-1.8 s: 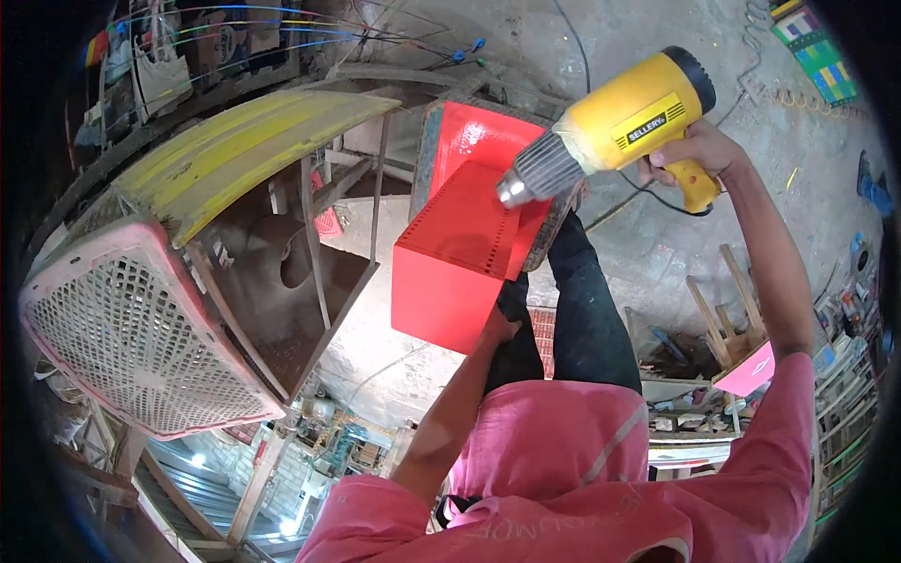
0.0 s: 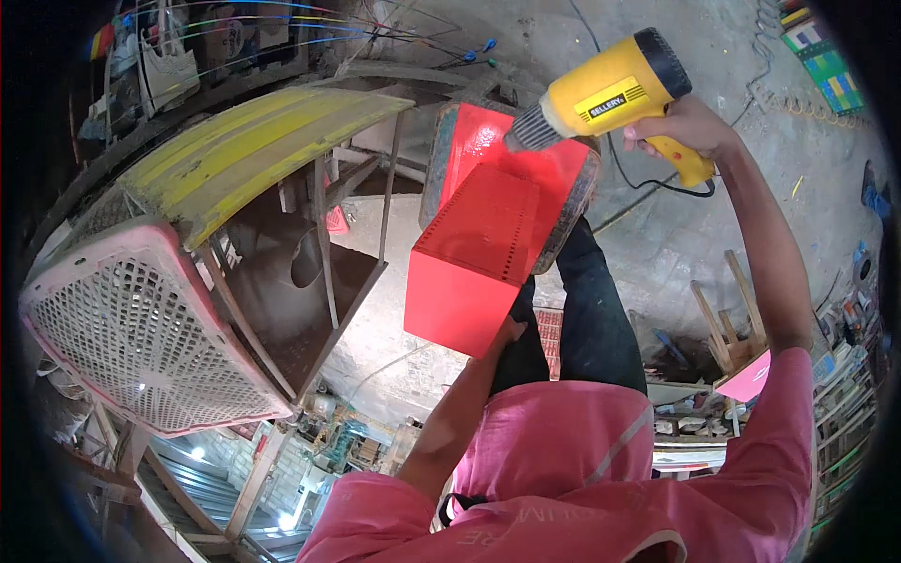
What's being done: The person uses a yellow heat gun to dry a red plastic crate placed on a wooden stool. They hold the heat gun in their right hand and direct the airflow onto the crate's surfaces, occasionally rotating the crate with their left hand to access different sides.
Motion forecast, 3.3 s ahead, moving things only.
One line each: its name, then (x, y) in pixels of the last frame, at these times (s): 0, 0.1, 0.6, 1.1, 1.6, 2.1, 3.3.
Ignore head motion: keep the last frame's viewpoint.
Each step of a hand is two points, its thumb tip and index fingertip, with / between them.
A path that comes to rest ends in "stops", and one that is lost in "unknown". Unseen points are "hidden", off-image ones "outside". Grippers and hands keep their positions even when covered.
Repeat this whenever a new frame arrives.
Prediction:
yellow heat gun: (608, 93) (609, 111) (629, 118) (681, 176) (622, 123) (668, 158) (642, 231)
left hand: (531, 326)/(496, 298) (528, 326)/(494, 298) (529, 327)/(496, 299) (525, 324)/(493, 294) (522, 325)/(490, 296) (518, 324)/(489, 294) (502, 324)/(481, 286)
right hand: (631, 134)/(625, 127) (636, 153)/(626, 145) (653, 166)/(644, 156) (703, 221)/(682, 195) (638, 170)/(635, 163) (684, 201)/(680, 193) (630, 271)/(631, 258)

